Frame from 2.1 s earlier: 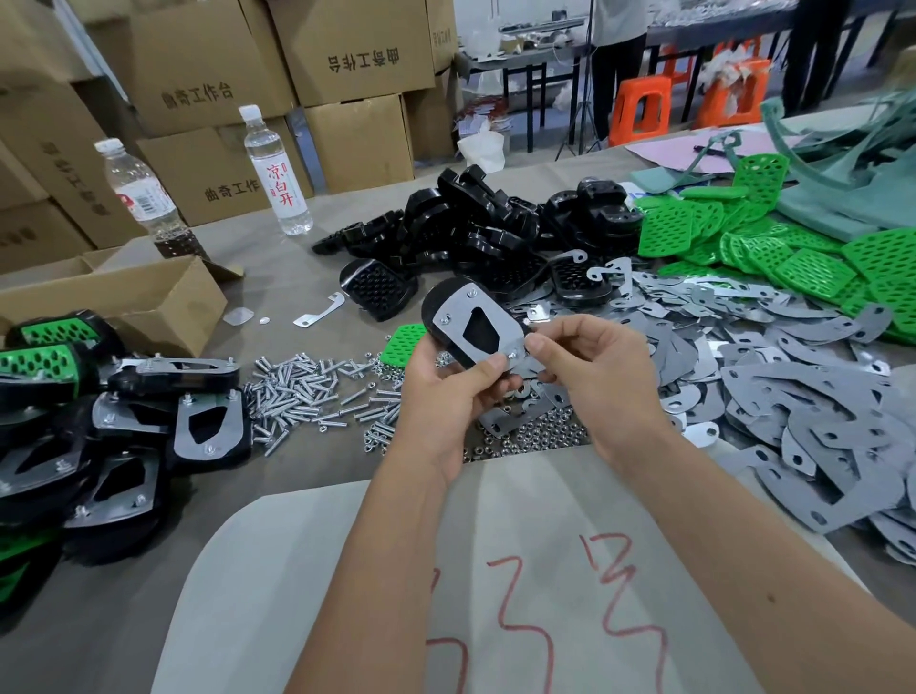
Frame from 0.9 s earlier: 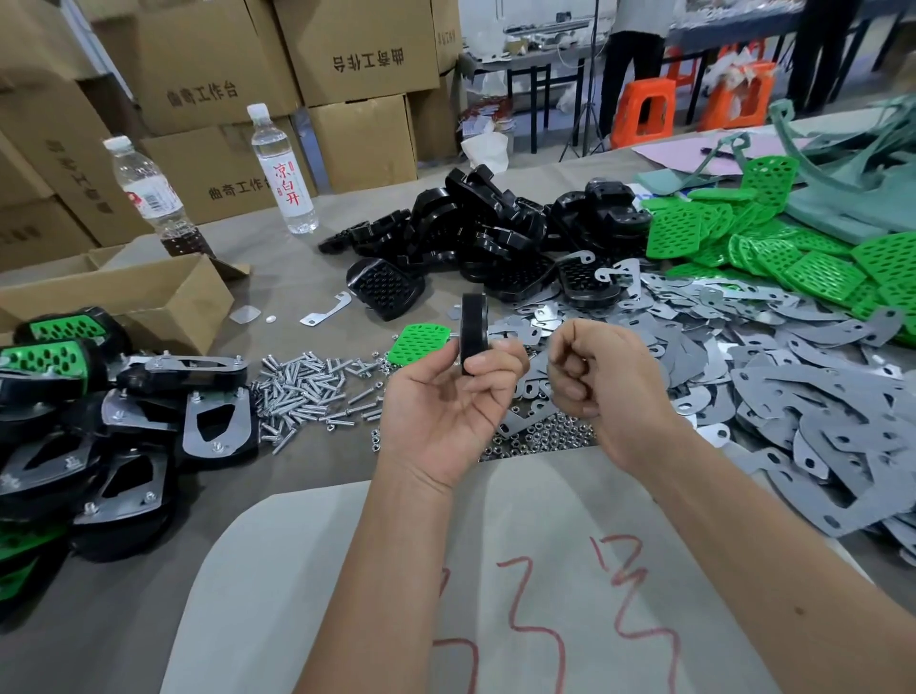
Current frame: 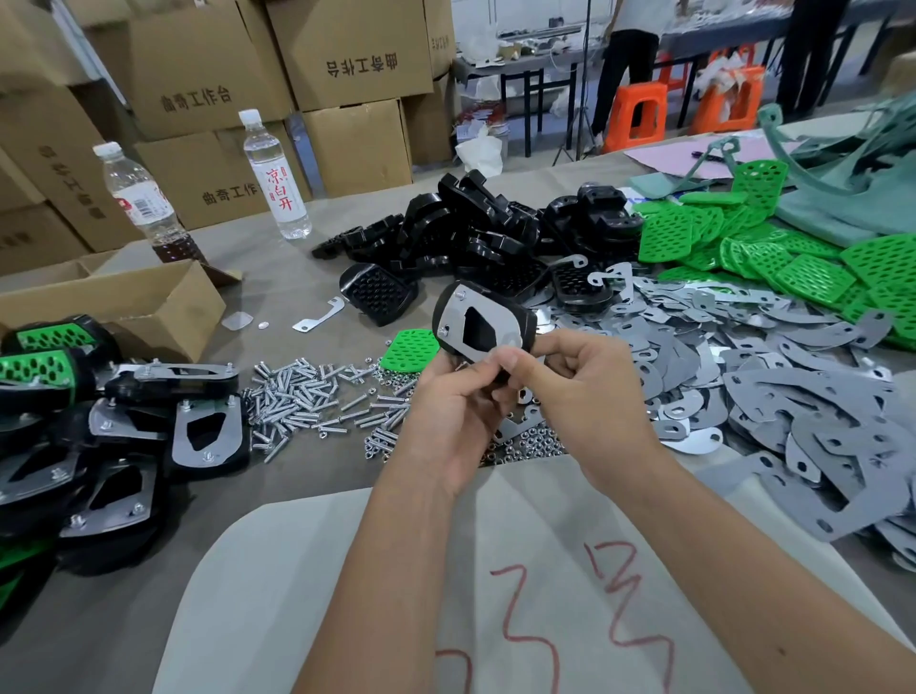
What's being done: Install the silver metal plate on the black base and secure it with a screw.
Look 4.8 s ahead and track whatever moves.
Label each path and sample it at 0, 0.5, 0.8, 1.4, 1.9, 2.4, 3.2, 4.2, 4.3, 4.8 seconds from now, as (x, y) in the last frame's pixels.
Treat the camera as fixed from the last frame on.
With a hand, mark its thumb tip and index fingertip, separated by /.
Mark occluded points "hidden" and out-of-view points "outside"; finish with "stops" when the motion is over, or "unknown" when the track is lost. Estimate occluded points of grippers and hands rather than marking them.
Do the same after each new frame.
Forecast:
black base with silver plate and green grid: (484, 326) (493, 331) (462, 332) (414, 329) (450, 332) (478, 340) (479, 346) (484, 346) (479, 345) (487, 347)
small steel nut: hidden hidden hidden hidden (526, 362) (508, 367) (503, 373) stops
left hand: (505, 364)/(507, 336) (518, 361)/(515, 350) (495, 357)/(477, 342) (450, 354)/(427, 340) (479, 362)/(464, 346) (507, 374)/(491, 354) (499, 372)/(497, 363) (504, 376)/(499, 363) stops
right hand: (499, 350)/(507, 365) (515, 348)/(525, 365) (495, 376)/(506, 382) (507, 410)/(515, 402) (530, 369)/(528, 374) (510, 371)/(510, 364) (505, 379)/(509, 369) (504, 375)/(530, 376) (504, 373)/(523, 374) (509, 382)/(532, 382)

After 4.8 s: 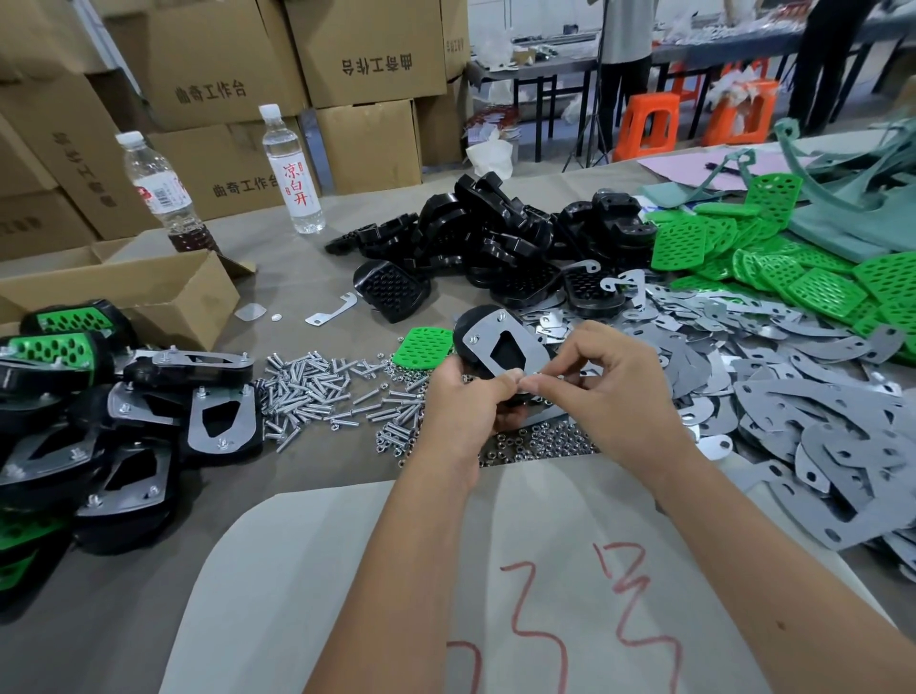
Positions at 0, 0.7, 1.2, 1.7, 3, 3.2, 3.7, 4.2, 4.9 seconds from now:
black base with silver plate and green grid: (501, 346) (493, 348) (481, 349) (485, 350) (483, 357) (484, 357) (487, 358) (521, 335) (530, 334)
left hand: (518, 376)/(512, 362) (514, 371)/(505, 357) (505, 368)/(495, 358) (506, 369)/(495, 359) (496, 365)/(500, 366) (493, 362)/(496, 366) (502, 359)/(498, 368) (547, 358)/(530, 345) (560, 365)/(536, 356)
right hand: (523, 382)/(546, 382) (532, 364)/(534, 368) (552, 335)/(558, 408) (546, 350)/(560, 383) (529, 371)/(533, 380) (529, 374)/(537, 386) (531, 361)/(547, 386) (572, 347)/(578, 387) (576, 353)/(579, 390)

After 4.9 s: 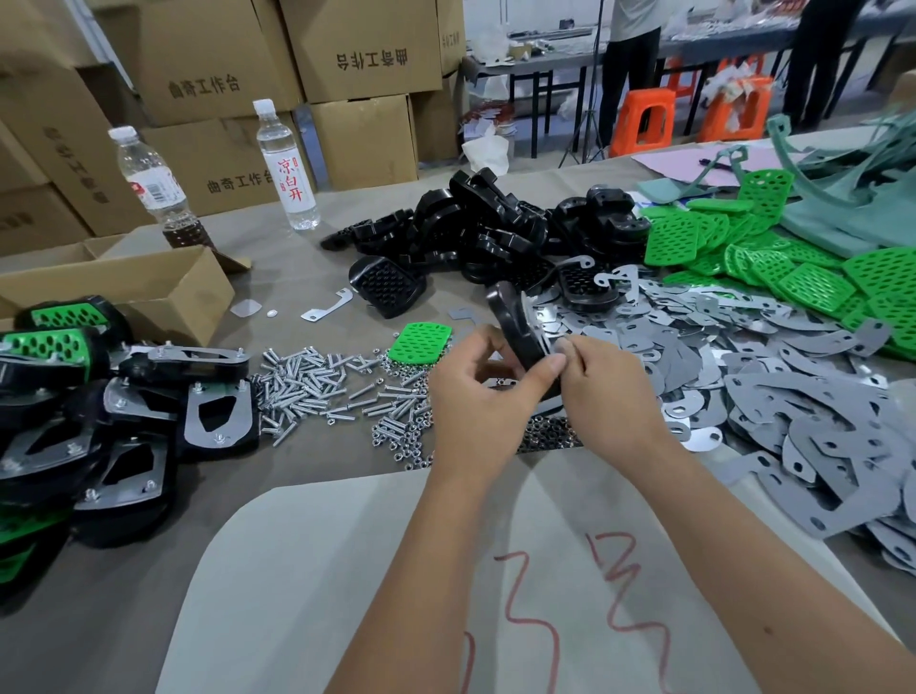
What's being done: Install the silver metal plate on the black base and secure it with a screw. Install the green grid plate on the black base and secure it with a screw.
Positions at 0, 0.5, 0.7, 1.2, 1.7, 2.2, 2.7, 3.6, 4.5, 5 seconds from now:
black base with silver plate and green grid: (524, 329) (492, 341) (495, 336) (481, 323) (500, 327) (496, 362) (112, 323) (101, 381) stops
black perforated base: (386, 285) (386, 285) (386, 285) (386, 285) (386, 285) (386, 285) (386, 285) (386, 285) (526, 299) (612, 311)
left hand: (554, 360)/(530, 351) (515, 352)/(493, 357) (520, 353)/(507, 344) (513, 333)/(480, 370) (500, 349)/(449, 355) (472, 350)/(456, 340) outside (410, 339)/(404, 318) (517, 293)/(510, 295) (604, 312)/(589, 298)
right hand: (569, 348)/(573, 384) (541, 353)/(551, 374) (544, 348)/(557, 377) (530, 350)/(538, 352) (536, 342)/(539, 358) (514, 358)/(515, 371) (223, 347)/(190, 322) (435, 305)/(432, 299) (561, 261)/(563, 278) (713, 254)/(686, 240)

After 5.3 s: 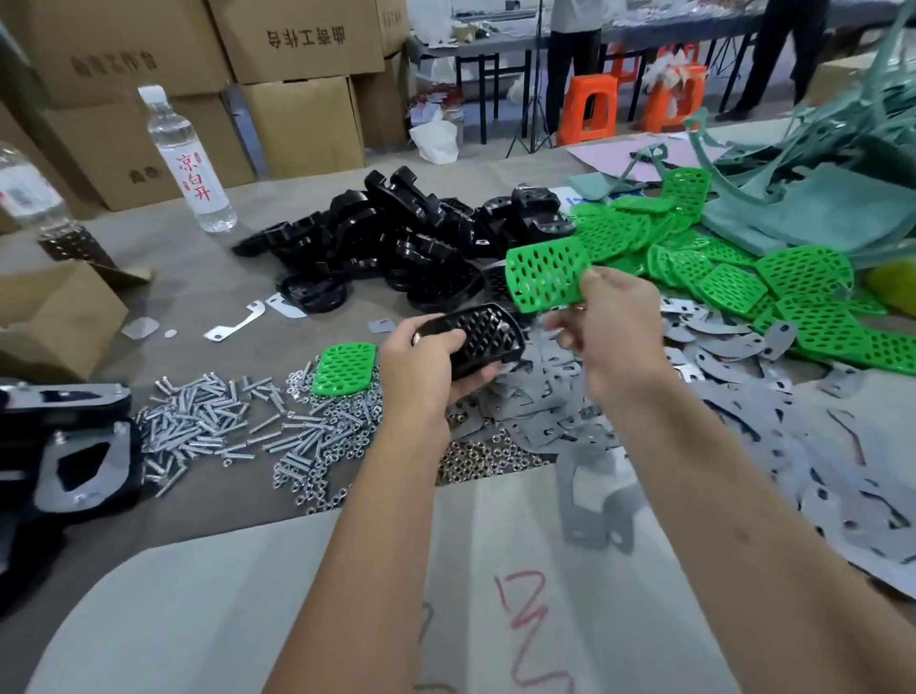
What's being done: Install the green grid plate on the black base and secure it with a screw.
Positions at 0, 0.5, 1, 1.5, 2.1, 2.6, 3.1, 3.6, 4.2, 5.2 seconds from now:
black perforated base: (471, 339) (390, 378) (409, 378) (412, 381) (419, 388) (406, 385) (425, 384) (428, 381) (430, 384) (416, 388)
green grid plate: (548, 275) (434, 370) (451, 356) (424, 377) (427, 383) (417, 386) (435, 388) (438, 385) (436, 386) (424, 392)
left hand: (460, 340)/(456, 325) (371, 390)/(376, 359) (371, 408)/(389, 350) (373, 405)/(390, 351) (362, 371)/(398, 365) (405, 383)/(394, 379) (413, 384)/(411, 372) (407, 377)/(415, 375) (380, 362)/(409, 374) (392, 364)/(402, 386)
right hand: (587, 280)/(571, 281) (448, 372)/(454, 374) (465, 357)/(469, 365) (441, 374)/(448, 382) (440, 379)/(452, 388) (429, 383)/(447, 396) (439, 379)/(441, 366) (446, 373)/(435, 356) (443, 377)/(440, 360) (442, 375)/(427, 369)

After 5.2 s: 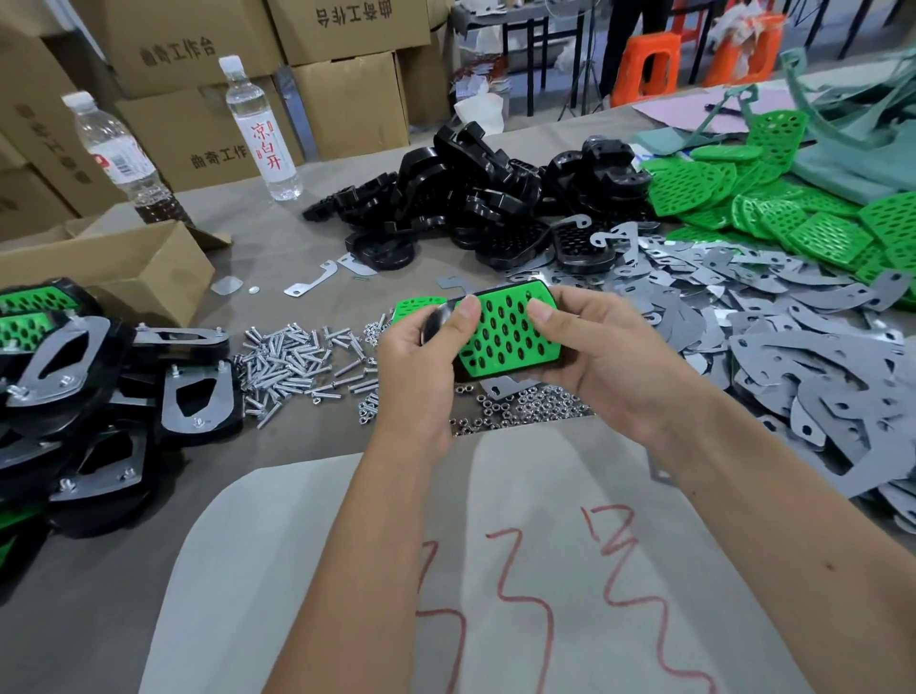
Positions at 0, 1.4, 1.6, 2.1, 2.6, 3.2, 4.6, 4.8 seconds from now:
black perforated base: (494, 332) (486, 366) (492, 372) (495, 354) (500, 355) (482, 364) (504, 318) (508, 306)
green grid plate: (510, 329) (496, 361) (502, 369) (500, 348) (506, 351) (484, 354) (520, 316) (522, 307)
left hand: (478, 302)/(483, 327) (484, 315)/(499, 326) (493, 314)/(500, 329) (489, 295)/(498, 306) (495, 300)/(506, 303) (469, 301)/(487, 319) (491, 332)/(475, 307) (488, 329)/(470, 300)
right hand: (529, 311)/(508, 311) (521, 321)/(492, 312) (517, 321)/(491, 306) (518, 311)/(505, 304) (518, 314)/(512, 313) (518, 326)/(495, 320) (533, 319)/(535, 300) (531, 315)/(539, 289)

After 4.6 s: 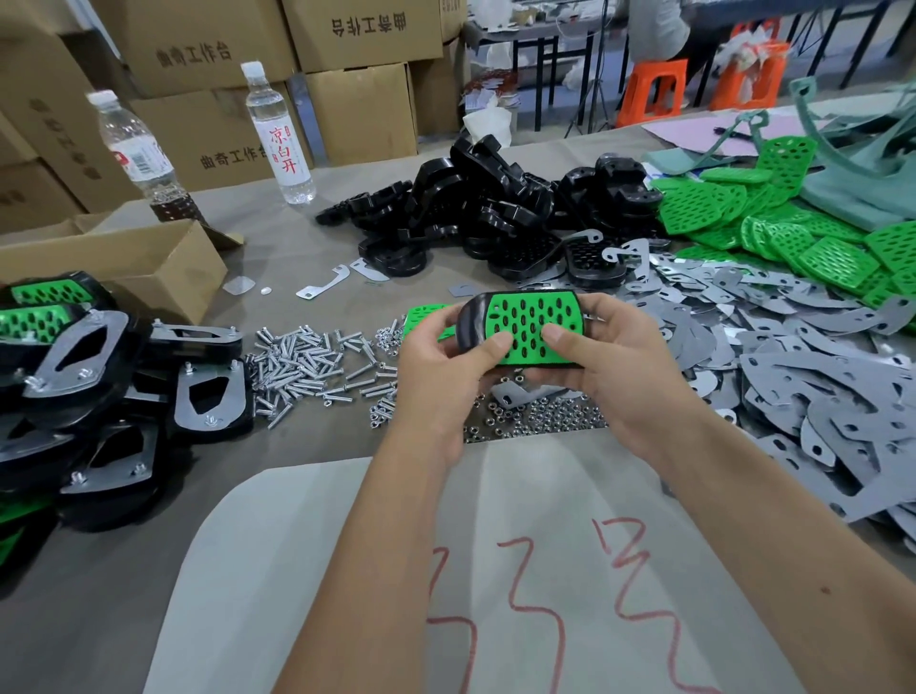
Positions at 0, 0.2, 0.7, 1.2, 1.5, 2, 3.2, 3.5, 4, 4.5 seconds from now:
black perforated base: (518, 329) (523, 317) (538, 345) (533, 345) (529, 344) (514, 349) (439, 338) (358, 327) (274, 352) (428, 337)
green grid plate: (534, 328) (537, 318) (543, 356) (537, 356) (534, 356) (521, 361) (445, 348) (370, 335) (287, 357) (436, 346)
left hand: (505, 342)/(490, 316) (502, 339)/(485, 310) (507, 328)/(509, 301) (502, 327)/(504, 321) (502, 317)/(509, 335) (488, 313)/(489, 349) (454, 321)/(431, 323) (368, 305)/(346, 320) (262, 336)/(250, 358) (426, 317)/(415, 323)
right hand: (547, 331)/(549, 313) (545, 327)/(553, 302) (541, 326)/(523, 323) (546, 334)/(522, 319) (537, 334)/(526, 317) (604, 317)/(621, 293) (579, 333)/(595, 275) (534, 358)/(533, 325) (379, 388)/(381, 360) (524, 322)/(514, 337)

